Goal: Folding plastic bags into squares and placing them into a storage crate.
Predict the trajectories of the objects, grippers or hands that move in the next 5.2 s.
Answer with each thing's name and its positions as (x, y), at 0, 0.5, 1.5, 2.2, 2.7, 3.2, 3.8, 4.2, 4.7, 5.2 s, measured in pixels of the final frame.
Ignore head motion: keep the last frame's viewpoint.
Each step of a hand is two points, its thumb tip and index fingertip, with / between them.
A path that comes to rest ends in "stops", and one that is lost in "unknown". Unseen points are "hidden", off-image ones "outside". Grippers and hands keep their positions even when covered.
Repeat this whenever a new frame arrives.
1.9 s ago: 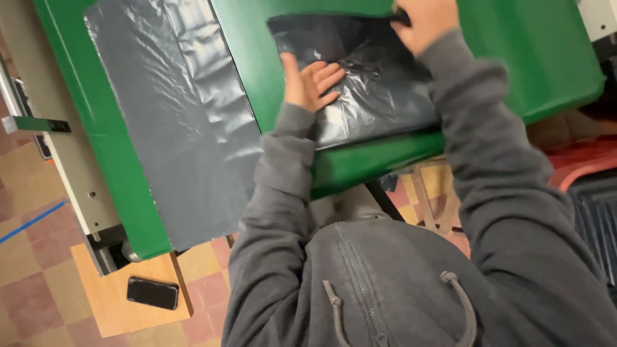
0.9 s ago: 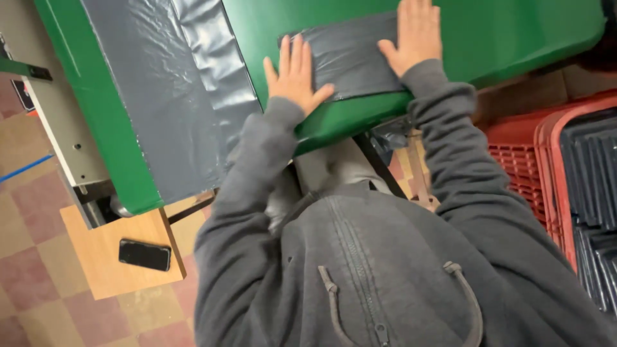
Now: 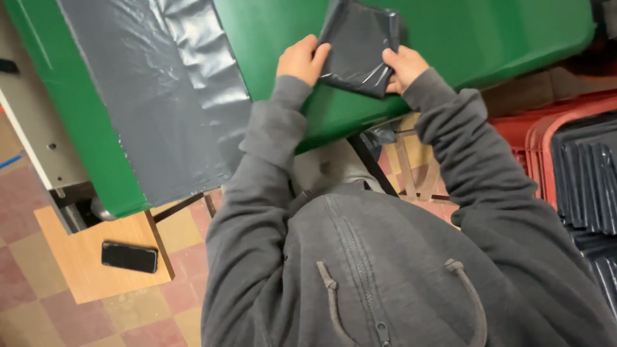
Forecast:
dark gray plastic bag: (359, 48) (359, 41) (373, 13) stops
dark gray plastic bag: (159, 92) (159, 92) (150, 155) (143, 85) (178, 13) (180, 6) (173, 64) (149, 58) (205, 48) (215, 42)
left hand: (326, 49)/(316, 58) (323, 53)/(308, 49) (197, 173)/(198, 157) (157, 138)/(141, 122) (146, 55)/(142, 56) (154, 31)/(134, 24) (135, 92)/(150, 88) (183, 115)/(173, 111) (173, 48)/(193, 65) (198, 50)/(186, 49)
right hand: (387, 52)/(381, 52) (329, 61)/(326, 42) (256, 150)/(249, 144) (286, 58)/(286, 50) outside outside (261, 46)/(253, 46) (216, 105)/(193, 92) (258, 63)/(255, 63) (266, 67)/(264, 61)

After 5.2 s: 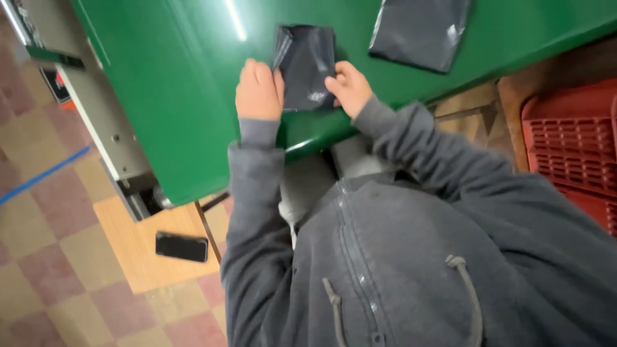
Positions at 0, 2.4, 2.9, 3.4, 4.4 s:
left hand: (273, 72)/(263, 72) (500, 100)/(506, 101) (475, 119)/(479, 116) (444, 129)/(444, 126) (471, 128)/(477, 83)

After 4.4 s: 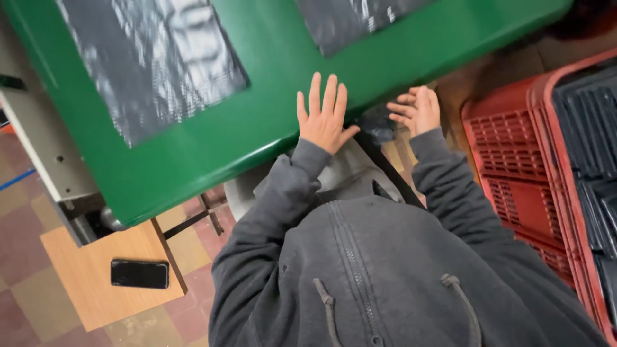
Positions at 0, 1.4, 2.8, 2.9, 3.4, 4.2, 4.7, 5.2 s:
dark gray plastic bag: (357, 17) (350, 43) (342, 40) (348, 49) (343, 42) (345, 45) (352, 42) (357, 40)
left hand: (357, 128)/(343, 87) (281, 74)/(270, 67) (305, 28)/(322, 22) (258, 27)/(306, 29) (300, 36)/(274, 10) (323, 98)/(315, 94) (317, 51)/(309, 56) (317, 56)/(286, 54)
right hand: (428, 87)/(417, 89) outside outside outside (364, 49)/(364, 23) (329, 111)/(318, 75) (379, 56)/(376, 59) (376, 71)/(400, 64)

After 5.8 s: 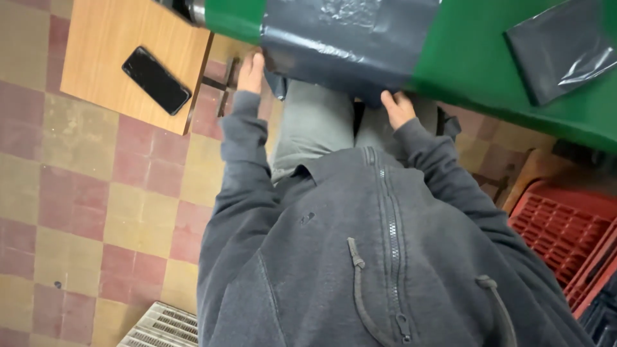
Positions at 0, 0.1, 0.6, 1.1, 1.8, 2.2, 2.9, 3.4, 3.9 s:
dark gray plastic bag: (347, 40) (340, 50) (322, 68) (314, 26) outside outside outside outside outside
left hand: (261, 59)/(260, 49) (261, 59)/(264, 55) (266, 76)/(267, 81) (255, 63)/(239, 76) outside outside outside (296, 51)/outside outside
right hand: (384, 97)/(385, 96) (381, 99)/(379, 98) (389, 112)/(390, 104) (452, 92)/(438, 89) outside outside outside outside (371, 39)/(373, 50)

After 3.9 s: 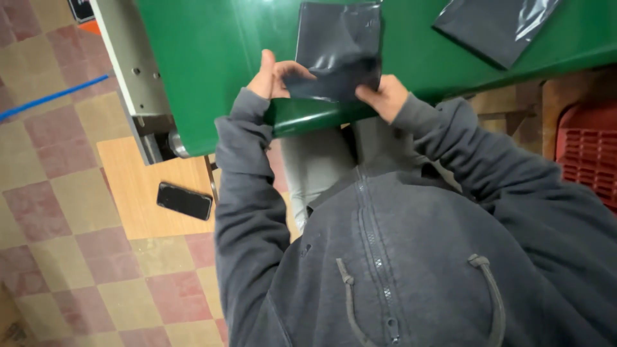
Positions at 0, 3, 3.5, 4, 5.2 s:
left hand: (268, 49)/(311, 80) (579, 102)/(574, 93) (527, 85)/(545, 74) (439, 96)/(436, 91) (476, 103)/(501, 56)

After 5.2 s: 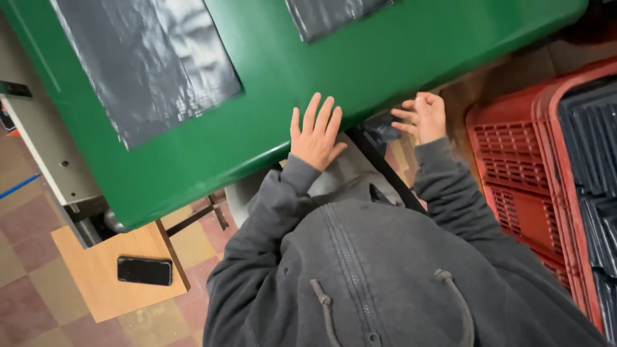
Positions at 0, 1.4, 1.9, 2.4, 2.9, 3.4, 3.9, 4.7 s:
dark gray plastic bag: (335, 13) (332, 48) (333, 38) (329, 53) (326, 61) (335, 50) (343, 44) (366, 51)
left hand: (342, 146)/(339, 110) (265, 52)/(259, 50) (259, 34)/(244, 38) (230, 41)/(283, 30) (255, 71)/(247, 57) (326, 57)/(305, 27) (306, 90)/(299, 96) (332, 48)/(317, 46)

